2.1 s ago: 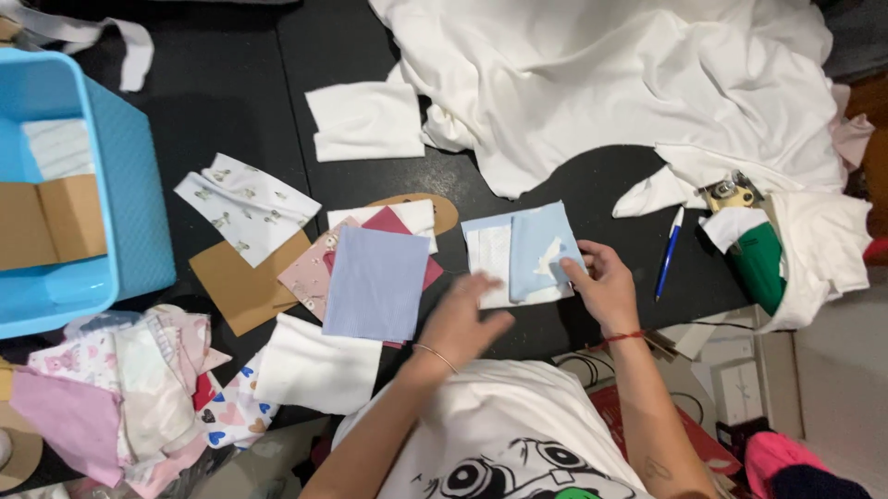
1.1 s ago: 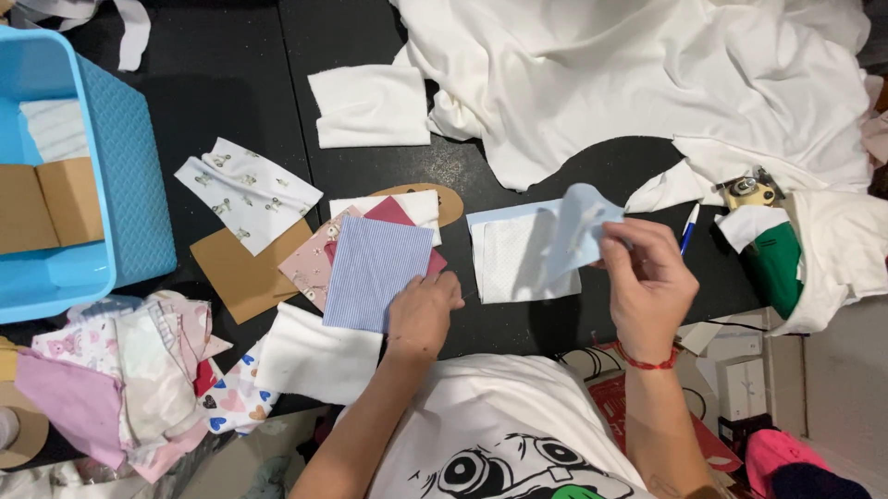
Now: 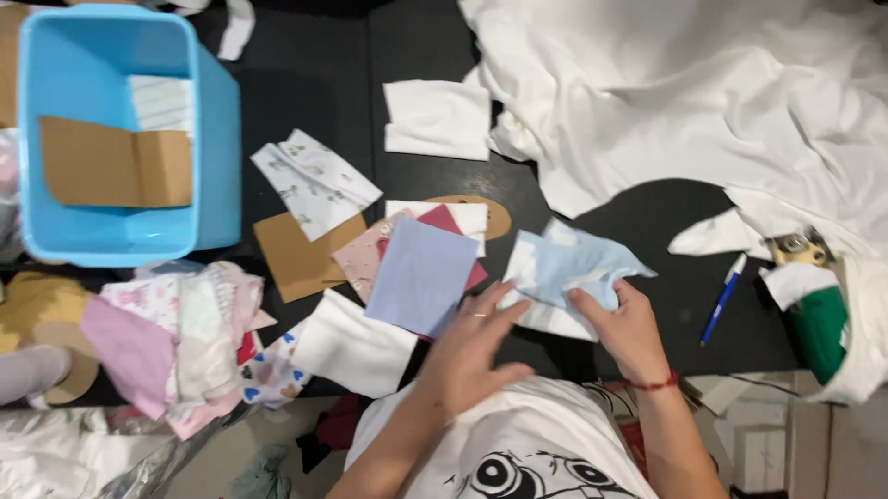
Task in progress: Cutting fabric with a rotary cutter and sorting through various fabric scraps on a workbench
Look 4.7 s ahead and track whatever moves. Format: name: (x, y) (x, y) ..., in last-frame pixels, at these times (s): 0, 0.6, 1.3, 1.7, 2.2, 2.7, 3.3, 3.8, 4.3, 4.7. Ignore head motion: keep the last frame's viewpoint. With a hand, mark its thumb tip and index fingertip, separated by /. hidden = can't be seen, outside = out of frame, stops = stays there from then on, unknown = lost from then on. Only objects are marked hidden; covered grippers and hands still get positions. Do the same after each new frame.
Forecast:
light blue bunny-print fabric square: (583, 268) outside (324, 61) stops
white and pale blue layered fabric squares: (541, 302) (308, 30) (288, 99) stops
blue striped fabric square: (420, 276) (420, 276) (420, 276) (420, 276) (385, 299) (386, 347) (315, 381) stops
dark pink fabric square: (383, 249) (383, 249) (383, 249) (383, 249) (383, 249) (383, 249) (389, 292) (388, 294) (355, 295) (303, 338)
dusty pink animal-print fabric square: (361, 258) (361, 258) (361, 258) (361, 258) (361, 258) (361, 258) (361, 258) (359, 268) (352, 221) (249, 339)
left hand: (528, 366)/(524, 306) (319, 63)/(324, 40) (340, 273)/(344, 241) (338, 351)/(346, 339) (265, 395)/(277, 391) (269, 389)/(279, 389) (272, 401)/(284, 399) (168, 405)/(92, 381) (143, 386)/(101, 369) (143, 382)/(109, 359)
right hand: (571, 294)/(605, 305) (559, 248)/(548, 231) (514, 275)/(509, 255) (426, 298)/(428, 271) (390, 261)/(381, 239) (460, 324)/(454, 318) (398, 280)/(414, 263) (407, 281)/(425, 261) (399, 279)/(403, 261) (293, 380)/(265, 368)

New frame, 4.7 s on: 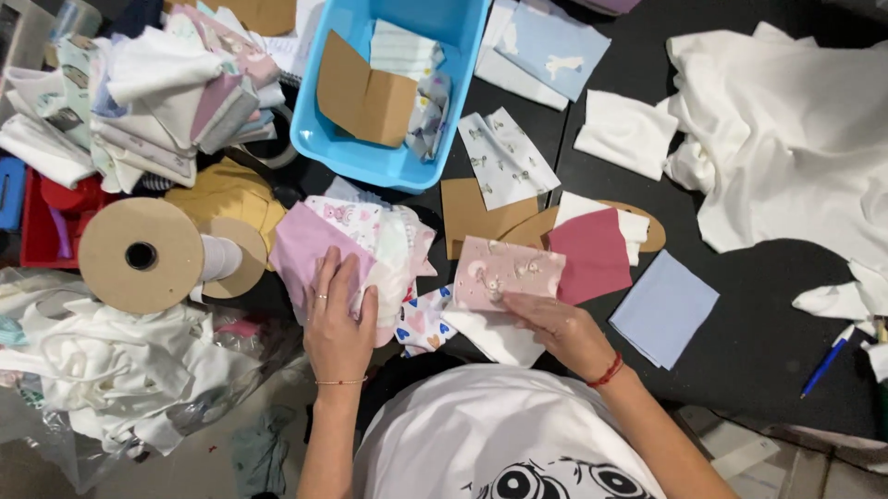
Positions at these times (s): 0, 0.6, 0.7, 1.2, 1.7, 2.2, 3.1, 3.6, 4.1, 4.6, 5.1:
dark pink fabric square: (588, 283) (512, 323) (500, 309) (534, 330) (476, 263) (441, 253) stops
dusty pink animal-print fabric square: (505, 274) (447, 317) stops
left hand: (373, 291)/(355, 261) (472, 309)/(471, 289) (458, 289)/(462, 279) (483, 313)/(495, 296) (396, 296)/(401, 266) (345, 287)/(356, 285) (363, 291)/(363, 289) (309, 293)/(316, 289) (368, 297)/(369, 274) (315, 287)/(335, 272) (331, 274)/(334, 274)
right hand: (518, 323)/(502, 305) (527, 287)/(522, 282) (521, 273)/(520, 273) (533, 316)/(528, 318) (515, 319)/(499, 314) (406, 291)/(406, 275) (398, 279)/(397, 280) (467, 240)/(467, 242) (417, 280)/(414, 272) (385, 306)/(404, 309) (410, 264)/(404, 249)

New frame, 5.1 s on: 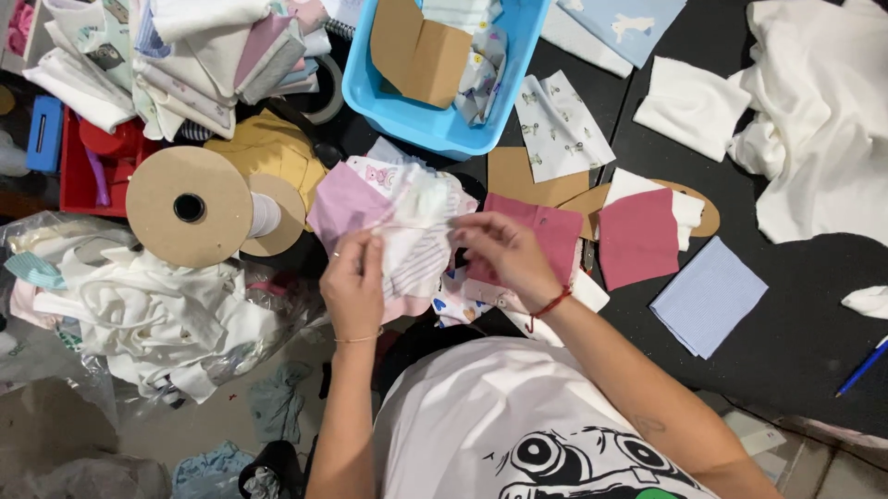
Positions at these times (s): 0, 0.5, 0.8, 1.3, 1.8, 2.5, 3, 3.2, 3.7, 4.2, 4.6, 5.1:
stack of assorted fabric scraps: (394, 229) (393, 228) (389, 220) (387, 216) (367, 209) (374, 212) (384, 207) (377, 210) (331, 202) (371, 213) stops
pale pink speckled fabric square: hidden hidden hidden hidden (434, 215) (437, 216) (439, 217) (439, 217) (420, 210) (587, 180) (536, 227) (537, 229)
left hand: (377, 244)/(380, 244) (346, 243)/(351, 241) (436, 292)/(393, 211) (390, 265)/(363, 214) (368, 250)/(317, 213) (391, 258)/(338, 217) (395, 249)/(354, 204) (381, 249)/(329, 206) (345, 249)/(286, 221) (399, 243)/(363, 208) stops
right hand: (463, 239)/(455, 223) (464, 257)/(457, 242) (437, 254)/(422, 227) (460, 247)/(454, 221) (477, 237)/(473, 210) (438, 238)/(439, 233) (457, 220)/(460, 204) (458, 213)/(457, 210) (462, 227)/(463, 220) (587, 234)/(583, 228) (550, 273)/(539, 268) (566, 281)/(565, 268)

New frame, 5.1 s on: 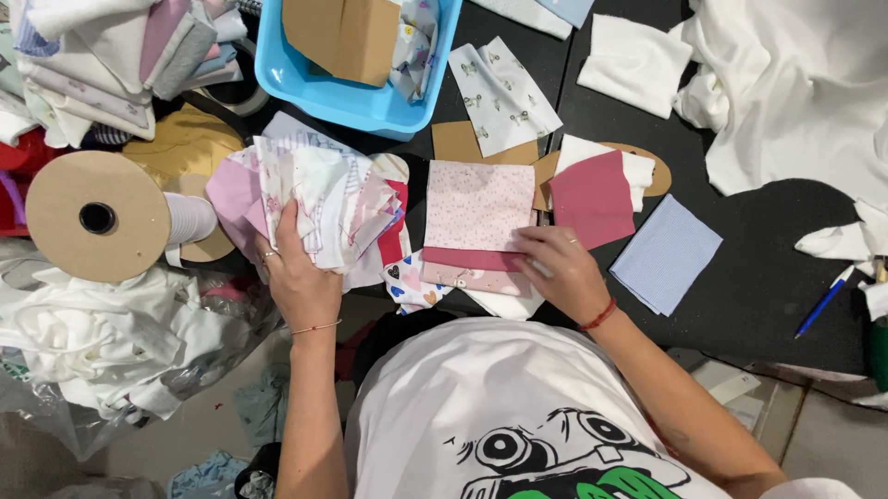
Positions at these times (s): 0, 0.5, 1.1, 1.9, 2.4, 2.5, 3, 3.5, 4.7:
light blue bunny-print fabric square: (569, 8) (569, 8) (569, 8) (569, 8) (569, 8) (569, 8) (569, 8) outside outside
white and pale blue layered fabric squares: (527, 14) (527, 14) (527, 14) (527, 14) (527, 14) (527, 14) (527, 14) outside outside
dark pink fabric square: (472, 258) (453, 260) (453, 272) (453, 210) (545, 238) (565, 225) outside outside outside
dusty pink animal-print fabric square: (472, 279) (458, 277) (448, 280) (526, 229) (550, 231) (569, 219) outside outside outside
pale pink speckled fabric square: (480, 205) (481, 214) (483, 227) hidden hidden hidden hidden hidden hidden
left hand: (338, 237)/(292, 205) (338, 242)/(291, 205) (343, 240)/(292, 203) (498, 243)/(472, 193) (529, 242)/(528, 223) (540, 236)/(534, 217) outside outside outside
right hand: (514, 256)/(511, 242) (488, 263)/(485, 257) (482, 278)/(481, 270) (582, 231)/(597, 197) (582, 238)/(579, 212) (594, 221)/(596, 204) outside (652, 6)/outside outside

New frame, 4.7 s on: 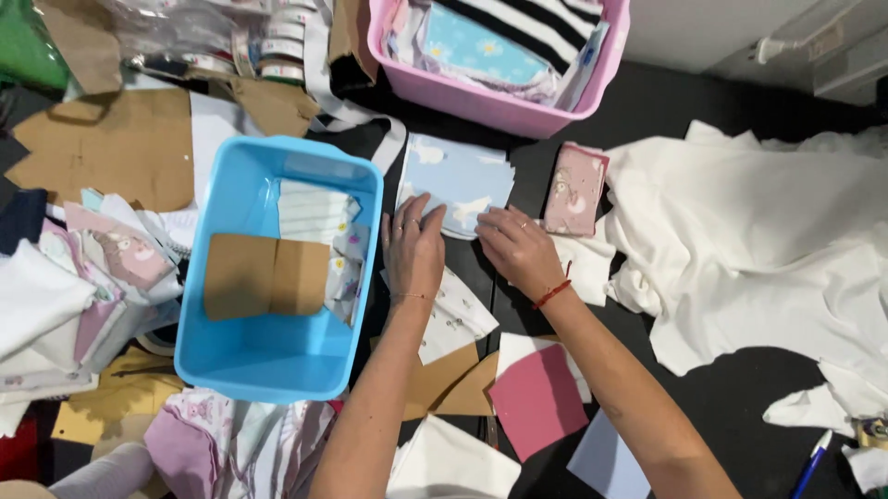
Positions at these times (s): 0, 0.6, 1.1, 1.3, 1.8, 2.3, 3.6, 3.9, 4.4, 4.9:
light blue bunny-print fabric square: (458, 183) (466, 213) (468, 214) (470, 215) (508, 220) (627, 182) (429, 166) (424, 221) stops
white and pale blue layered fabric squares: (451, 229) (471, 247) (467, 256) (465, 257) hidden hidden hidden hidden hidden hidden
dusty pink animal-print fabric square: (574, 190) (574, 190) (574, 190) (574, 190) (574, 190) (578, 156) (418, 194) stops
stack of assorted fabric scraps: (236, 444) (236, 444) (236, 444) (236, 444) (236, 444) (236, 444) (236, 444) (236, 444) (237, 432) (217, 422)
left hand: (434, 229)/(440, 208) (445, 240)/(454, 236) (433, 246)/(448, 231) (437, 232)/(411, 206) (496, 228)/(481, 212) (605, 177)/(587, 162) (391, 472)/(394, 430) outside outside outside
right hand: (481, 232)/(478, 229) (507, 221)/(506, 221) (512, 251)/(504, 243) (492, 266)/(492, 256) (516, 241)/(524, 225) (607, 208)/(618, 193) (448, 186)/(448, 158) (461, 212)/(464, 183) (434, 478)/(427, 447) outside/(291, 495)

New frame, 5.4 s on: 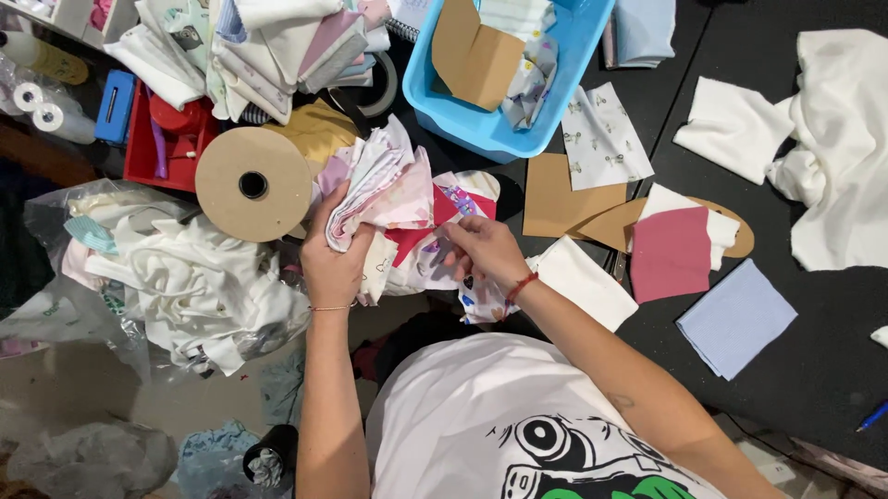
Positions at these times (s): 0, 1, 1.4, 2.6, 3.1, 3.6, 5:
stack of assorted fabric scraps: (382, 194) (393, 207) (416, 227) (440, 213) stops
purple patterned fabric piece: (458, 208) (436, 212) (466, 224) (493, 224) (488, 225) (559, 254) (609, 285)
left hand: (366, 224)/(345, 186) (393, 235)/(369, 185) (426, 270)/(398, 216) (448, 243)/(444, 223) (451, 249)/(445, 239) (515, 272)/(514, 269) (548, 290)/(566, 297)
right hand: (445, 227)/(447, 233) (455, 247)/(461, 210) (493, 230)/(483, 191) (494, 260)/(503, 209) (508, 259)/(512, 212) (609, 312)/(609, 283) (673, 306)/(664, 301)

